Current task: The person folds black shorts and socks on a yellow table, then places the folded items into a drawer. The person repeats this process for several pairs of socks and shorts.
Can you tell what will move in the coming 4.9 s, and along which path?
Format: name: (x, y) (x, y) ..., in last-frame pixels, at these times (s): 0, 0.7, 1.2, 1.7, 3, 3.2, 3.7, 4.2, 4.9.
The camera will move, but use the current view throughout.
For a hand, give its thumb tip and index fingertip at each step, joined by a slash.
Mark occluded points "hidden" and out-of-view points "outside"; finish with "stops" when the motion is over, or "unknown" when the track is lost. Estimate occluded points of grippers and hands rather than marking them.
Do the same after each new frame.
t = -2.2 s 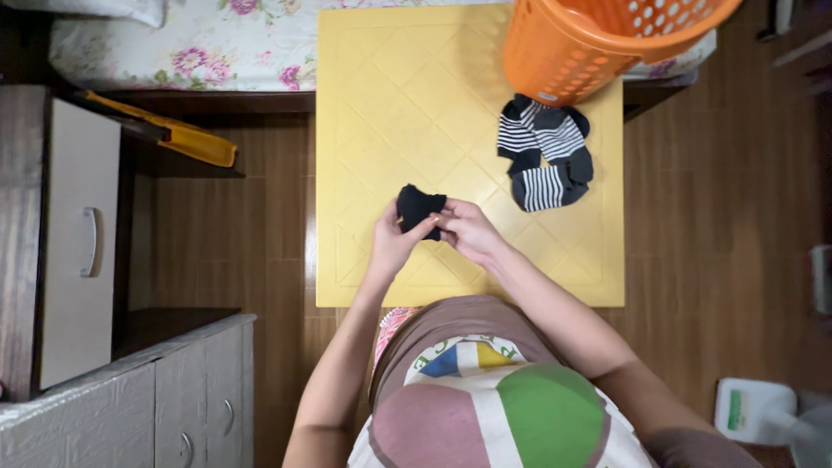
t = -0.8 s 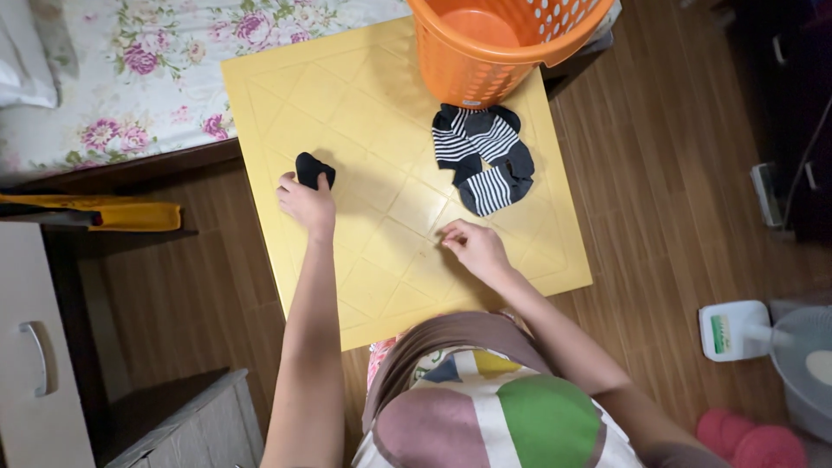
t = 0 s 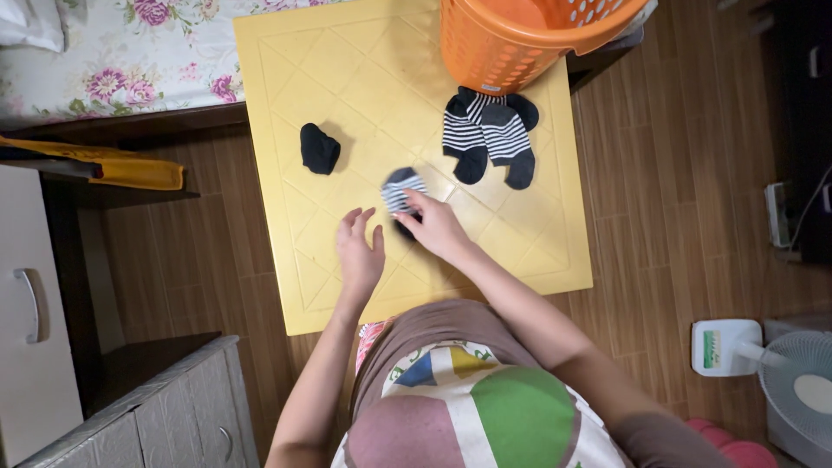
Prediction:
gray and white striped sock: (406, 200) (390, 203) (379, 194) (388, 207) (382, 212) (385, 206) (387, 202) (384, 200) (391, 208)
gray and white striped sock: (507, 139) (495, 158) (393, 219) (342, 242) (387, 230) (391, 228) (390, 221) stops
left hand: (380, 231)/(374, 212) (411, 239)/(406, 216) (384, 213)/(394, 203) (342, 229)/(318, 199) (368, 240)/(357, 230) (378, 232)/(370, 224) (358, 227)/(351, 226) (366, 241)/(361, 235) (360, 245)/(365, 224)
right hand: (404, 216)/(409, 195) (503, 182)/(501, 174) (431, 210)/(421, 200) (408, 238)/(385, 237) (410, 220)/(393, 202) (403, 242)/(387, 217) (409, 234)/(398, 212) (401, 223)/(397, 207) (400, 231)/(393, 222)

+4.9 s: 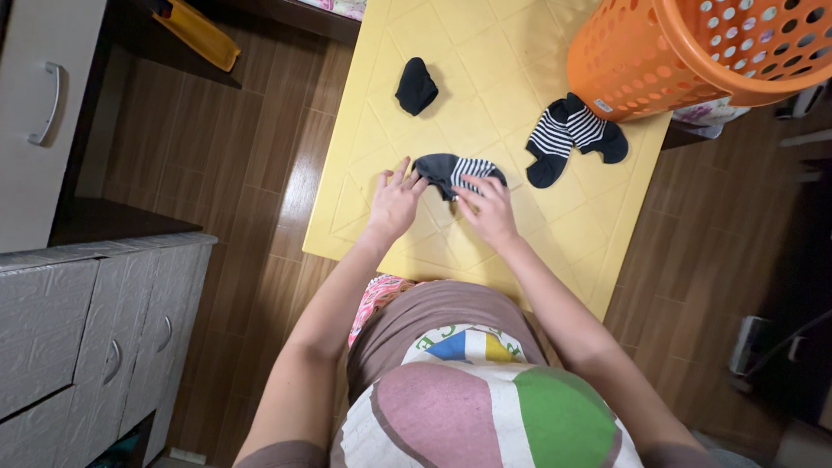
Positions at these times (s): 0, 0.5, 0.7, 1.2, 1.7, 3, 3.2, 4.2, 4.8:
gray and white striped sock: (459, 174) (457, 182) (464, 183) (481, 175) (483, 171) (476, 181) stops
gray and white striped sock: (455, 186) (456, 186) (463, 186) (480, 177) (481, 172) (475, 183) stops
left hand: (408, 197)/(422, 180) (422, 178)/(414, 169) (417, 189)/(422, 180) (450, 160)/(461, 139) (460, 194)/(461, 184) (459, 229)/(474, 216) (461, 228)/(479, 214) (447, 211)/(448, 202) (450, 216)/(450, 211)
right hand: (458, 200)/(454, 189) (487, 190)/(487, 176) (512, 188)/(502, 163) (473, 219)/(488, 194) (472, 224)/(479, 207) (503, 164)/(514, 156) (498, 167)/(513, 154) (463, 227)/(465, 211) (466, 230)/(471, 211)

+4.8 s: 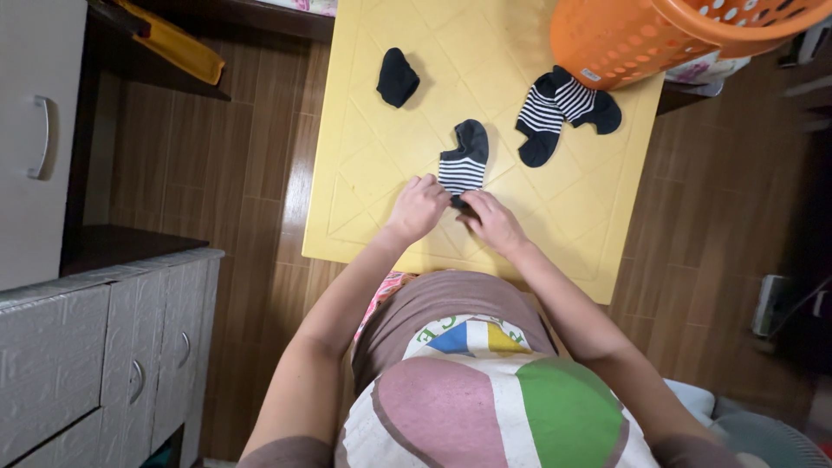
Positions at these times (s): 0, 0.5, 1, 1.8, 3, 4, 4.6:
gray and white striped sock: (464, 165) (461, 168) (462, 168) (460, 160) (460, 149) (467, 176) (471, 185)
gray and white striped sock: (464, 166) (461, 168) (462, 168) (460, 160) (460, 149) (467, 176) (471, 185)
left hand: (445, 205)/(445, 200) (451, 201)/(448, 191) (443, 192)/(443, 189) (452, 209)/(456, 191) (455, 188)/(460, 176) (457, 188)/(461, 179) (447, 181)/(453, 171)
right hand: (462, 217)/(465, 198) (465, 210)/(464, 195) (467, 207)/(467, 197) (467, 190)/(468, 185) (469, 168)/(468, 169) (477, 178)/(472, 183) (478, 184)/(474, 181)

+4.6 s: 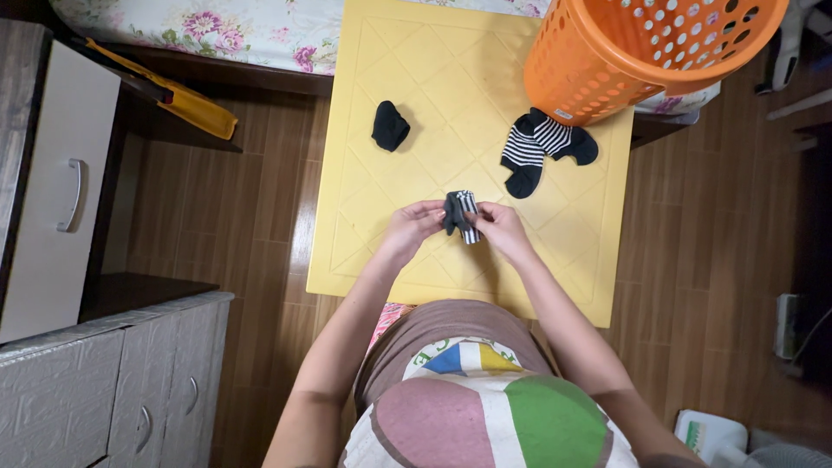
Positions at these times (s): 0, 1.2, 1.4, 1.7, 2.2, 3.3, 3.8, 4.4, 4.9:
gray and white striped sock: (462, 216) (447, 206) (448, 211) (451, 214) (451, 214) (450, 230) (444, 213) (468, 198) (464, 204)
gray and white striped sock: (462, 216) (447, 206) (448, 211) (451, 214) (451, 214) (450, 230) (444, 213) (468, 198) (464, 204)
left hand: (439, 213)/(444, 204) (440, 222)/(442, 206) (440, 217)/(440, 211) (440, 219)/(440, 218) (440, 210)/(439, 212) (442, 212)/(445, 210) (430, 192)/(436, 193) (444, 202)/(445, 202) (436, 207)/(441, 209)
right hand: (468, 215)/(464, 213) (450, 230)/(453, 205) (444, 234)/(449, 208) (447, 229)/(454, 203) (454, 216)/(454, 209) (468, 227)/(452, 216) (450, 219)/(455, 198) (469, 206)/(482, 187) (474, 208)/(465, 202)

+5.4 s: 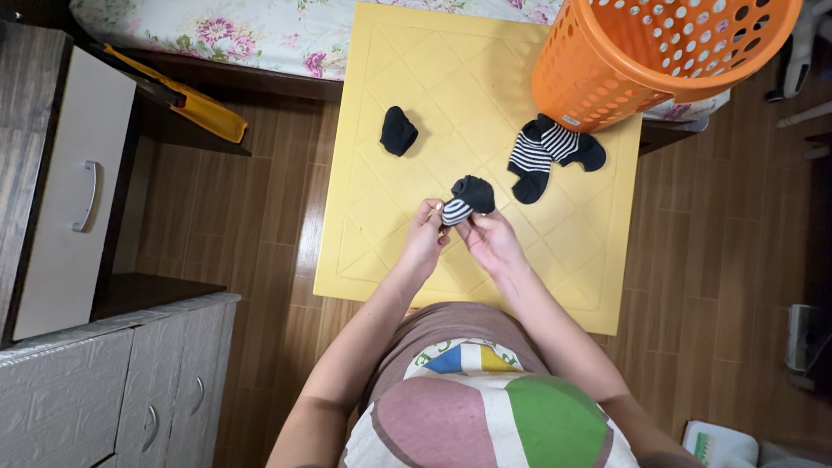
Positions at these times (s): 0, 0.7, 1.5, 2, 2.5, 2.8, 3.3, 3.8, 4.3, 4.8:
gray and white striped sock: (467, 202) (471, 205) (469, 234) (453, 221) (459, 217) (452, 177) (428, 131) (437, 127) (423, 120) (427, 122)
gray and white striped sock: (467, 202) (471, 205) (469, 234) (453, 221) (459, 217) (452, 177) (428, 131) (437, 127) (423, 120) (427, 122)
left hand: (439, 209)/(445, 209) (451, 203)/(453, 192) (471, 243)/(465, 228) (446, 212)/(446, 216) (441, 220)/(447, 212) (436, 180)/(439, 179) (426, 148)/(421, 153) (450, 153)/(450, 121) (428, 140)/(432, 111) (452, 224)/(448, 191)
right hand: (474, 213)/(468, 196) (468, 222)/(482, 188) (487, 218)/(490, 217) (458, 240)/(462, 209) (471, 224)/(490, 193) (475, 224)/(502, 187) (508, 238)/(521, 212) (496, 231)/(502, 208) (507, 239)/(509, 218) (513, 192)/(529, 165)

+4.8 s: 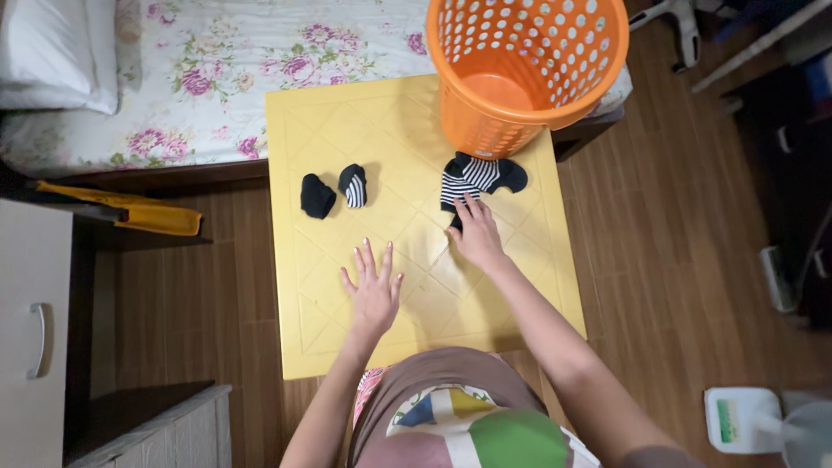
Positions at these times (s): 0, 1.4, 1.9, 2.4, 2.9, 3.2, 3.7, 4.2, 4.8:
black and white striped sock: (459, 192) (397, 288) (395, 273) (388, 294) (388, 294) (388, 294) (388, 294) (388, 294) (385, 281)
black and white striped sock: (489, 173) (489, 173) (488, 174) (430, 266) (397, 273) (392, 239) (399, 278) (404, 274) (399, 271)
left hand: (400, 275)/(389, 245) (371, 306)/(373, 288) (426, 291)/(417, 257) (412, 264)/(397, 246) (386, 271)/(401, 247) (357, 238)/(344, 223) (409, 228)/(411, 223) (408, 269)/(407, 260) (406, 304)/(403, 294)
right hand: (451, 229)/(458, 201) (472, 251)/(461, 237) (479, 205)/(478, 192) (440, 265)/(442, 223) (419, 252)/(412, 216) (419, 221)/(418, 211) (423, 299)/(427, 293) (421, 299)/(432, 287) (416, 308)/(417, 300)

